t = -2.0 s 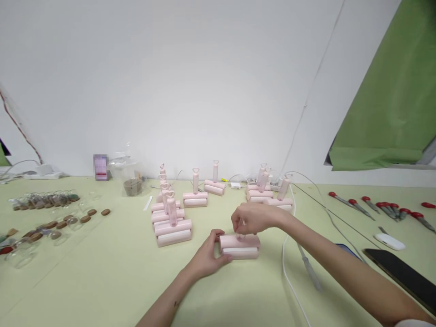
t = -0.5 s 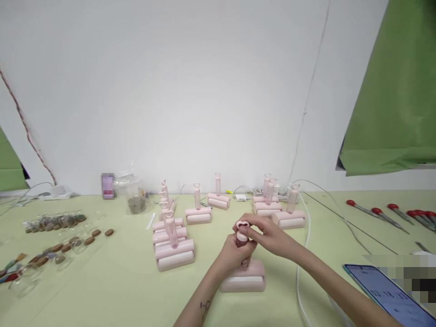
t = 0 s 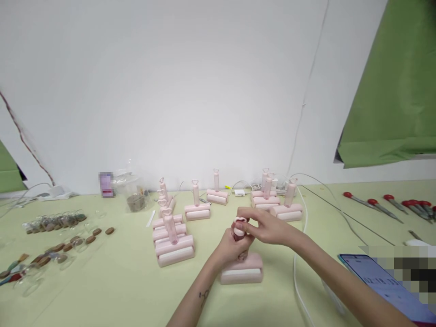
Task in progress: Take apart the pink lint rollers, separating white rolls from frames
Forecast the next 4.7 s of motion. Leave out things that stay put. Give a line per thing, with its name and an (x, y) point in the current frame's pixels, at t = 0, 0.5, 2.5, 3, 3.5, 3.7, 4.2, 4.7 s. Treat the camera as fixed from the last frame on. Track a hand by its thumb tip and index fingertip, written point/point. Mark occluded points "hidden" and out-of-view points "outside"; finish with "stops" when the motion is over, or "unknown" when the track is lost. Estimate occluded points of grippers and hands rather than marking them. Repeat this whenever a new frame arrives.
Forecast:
pink lint roller frame: (243, 263) (243, 263) (238, 207) stops
white adhesive roll: (241, 273) (241, 273) (238, 212) stops
translucent pink roller cover: (241, 280) (240, 279) (238, 216) stops
translucent pink handle tube: (240, 243) hidden (238, 195) stops
pink heart-loop handle cap: (240, 225) (241, 222) (238, 182) stops
left hand: (256, 236)/(243, 243) (254, 246)/(246, 251) unknown
right hand: (236, 222)/(242, 232) (227, 230)/(214, 225) (231, 184)/(229, 181) (268, 234)/(267, 220) unknown

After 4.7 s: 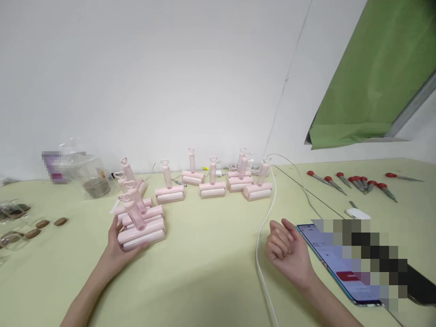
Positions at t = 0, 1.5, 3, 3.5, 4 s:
pink lint roller frame: (141, 230) (181, 230) (190, 247) (197, 241) (205, 234)
white adhesive roll: (144, 240) (184, 239) (182, 252) (190, 249) (199, 246)
translucent pink roller cover: (145, 244) (185, 245) (169, 260) (179, 259) (192, 257)
translucent pink handle tube: (135, 214) (181, 213) hidden hidden (203, 218)
pink heart-loop handle cap: (126, 197) (178, 197) hidden (250, 228) (247, 217)
thin metal prying tool: hidden (281, 250) hidden (248, 221) (244, 219)
left hand: (142, 240)/(117, 215) (179, 247)/(174, 231) (225, 265)/(223, 267) (225, 250)/(216, 248) (193, 261)/(189, 210)
right hand: (280, 218)/(289, 239) (280, 233)/(289, 239) unknown

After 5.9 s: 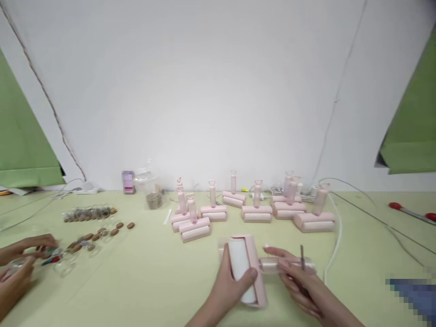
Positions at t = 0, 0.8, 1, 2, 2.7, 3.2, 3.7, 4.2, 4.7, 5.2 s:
pink lint roller frame: (255, 268) (255, 255) (259, 259) (289, 265) (289, 265) (289, 265) (289, 265) (289, 265) (289, 265) (279, 281)
white adhesive roll: (242, 269) (247, 270) (249, 273) (244, 263) (250, 273) (227, 236) (250, 235) (247, 245) (192, 255) (188, 257)
translucent pink roller cover: (225, 247) (225, 247) (225, 247) (225, 247) (225, 247) (225, 247) (225, 247) (250, 256) (195, 266) (190, 269)
translucent pink handle tube: (276, 265) hidden hidden (302, 260) hidden hidden hidden (309, 257) (309, 257) (291, 258)
thin metal prying tool: (302, 263) (278, 280) (284, 286) (299, 262) (264, 256) (255, 216) (262, 224) (347, 217) (325, 243) (311, 259)
left hand: (257, 271)/(244, 247) (247, 279)/(250, 257) (249, 283)/(253, 262) (252, 270)/(240, 253) (248, 280)/(254, 261) (231, 240)/(224, 224) (257, 244)/(251, 224) (249, 253)/(245, 236) (192, 263)/(192, 237) (253, 237)/(276, 259)
right hand: (281, 257)/(270, 255) (276, 285)/(277, 304) (276, 286)/(276, 306) (298, 262)/(312, 283) (268, 275)/(256, 262) (257, 214)/(252, 220) (252, 231)/(252, 239) (348, 209)/(344, 231) (256, 229)/(267, 228) (287, 256)/(287, 243)

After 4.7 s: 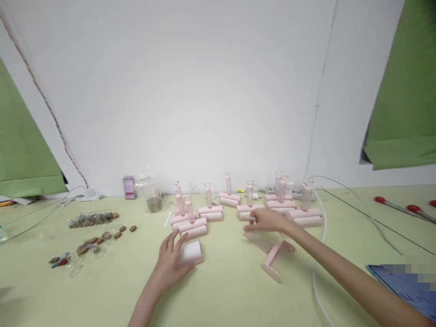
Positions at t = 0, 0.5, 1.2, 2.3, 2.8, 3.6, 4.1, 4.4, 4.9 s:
pink lint roller frame: (248, 209) (248, 209) (248, 209) (241, 199) (227, 294) (234, 292) (252, 295) (260, 270) (256, 268)
pink lint roller frame: (273, 253) (263, 268) (265, 277) (266, 240) stops
white adhesive roll: (245, 215) (245, 215) (245, 215) (238, 205) hidden hidden hidden (257, 281) (251, 276)
translucent pink roller cover: (251, 218) (251, 218) (251, 218) (238, 210) (227, 303) (241, 306) (251, 309) (257, 288) (251, 282)
translucent pink handle tube: (286, 248) (272, 247) (314, 234) (300, 247) stops
translucent pink handle tube: (250, 195) (250, 195) (250, 195) (249, 187) (237, 252) (268, 271) (245, 249) (254, 247) (248, 245)
pink heart-loop handle cap: (251, 183) (251, 183) (251, 183) (257, 178) (243, 238) (284, 260) (275, 212) hidden hidden
thin metal prying tool: (297, 232) (291, 248) hidden hidden (272, 245) hidden hidden hidden (255, 247)
left hand: (189, 260)/(189, 236) (242, 233)/(264, 251) (275, 267)/(270, 262) unknown
right hand: (247, 226)/(257, 224) (271, 246)/(271, 236) (295, 228)/(304, 234) (253, 186)/(251, 184) (261, 252)/(258, 232) (263, 253)/(283, 268) (266, 215)/(281, 221) (269, 219)/(274, 219) (245, 253)/(253, 254)

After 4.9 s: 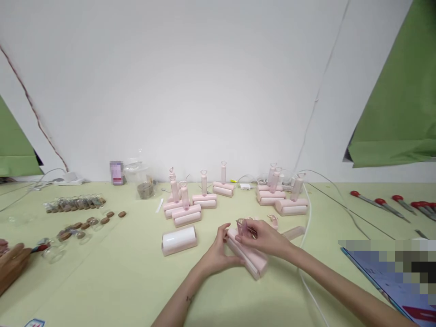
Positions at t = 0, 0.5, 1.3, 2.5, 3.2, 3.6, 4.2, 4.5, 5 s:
pink lint roller frame: (248, 251) (241, 231) (247, 217) (240, 259) (235, 234) (242, 241) (258, 258) (262, 270) (269, 227)
white adhesive roll: (243, 258) (237, 241) (245, 226) (228, 259) (228, 244) (234, 253) (245, 254) (248, 262) (225, 244)
translucent pink roller cover: (242, 263) (235, 247) (241, 239) (236, 217) stops
translucent pink handle tube: (243, 230) (252, 218) (255, 204) hidden (263, 230) stops
thin metal prying tool: (249, 231) (258, 206) hidden (272, 229) (249, 246) (253, 252) (289, 233) (273, 243) (284, 231)
left hand: (243, 261)/(229, 225) (239, 250)/(224, 217) (234, 243)/(226, 227) (238, 241)/(234, 241) (232, 246)/(232, 234) (239, 255)/(240, 244) (258, 251)/(249, 238) (265, 265)/(263, 250) (243, 233)/(230, 227)
right hand: (240, 236)/(247, 238) (253, 219)/(250, 217) (250, 198)/(255, 203) (273, 240)/(268, 235) (251, 250)/(248, 264) (253, 251)/(256, 272) (274, 240)/(273, 238) (263, 248)/(260, 248) (270, 227)/(278, 241)

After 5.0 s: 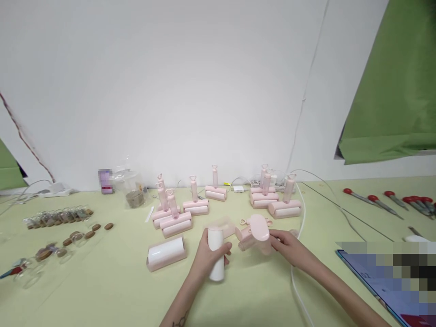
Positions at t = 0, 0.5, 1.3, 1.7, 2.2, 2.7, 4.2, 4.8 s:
pink lint roller frame: (261, 233) (246, 260) stops
white adhesive roll: (216, 254) (211, 237) (207, 235) (206, 234) (212, 237) (217, 215) (223, 223) (215, 230)
thin metal prying tool: (275, 238) (253, 234) (231, 234) (230, 233) (241, 225) hidden (294, 201) hidden
left hand: (233, 243)/(220, 236) (218, 235)/(210, 228) (214, 233)/(207, 228) (214, 232)/(207, 228) (218, 235)/(211, 230) (222, 220)/(218, 206) (225, 221)/(223, 213) (214, 233)/(215, 223)
right hand: (261, 234)/(270, 249) (248, 232)/(248, 239) (229, 228)/(230, 241) (229, 228)/(230, 242) (236, 217)/(237, 226) (227, 198)/(228, 200) (302, 189)/(290, 189) (194, 184)/(196, 181)

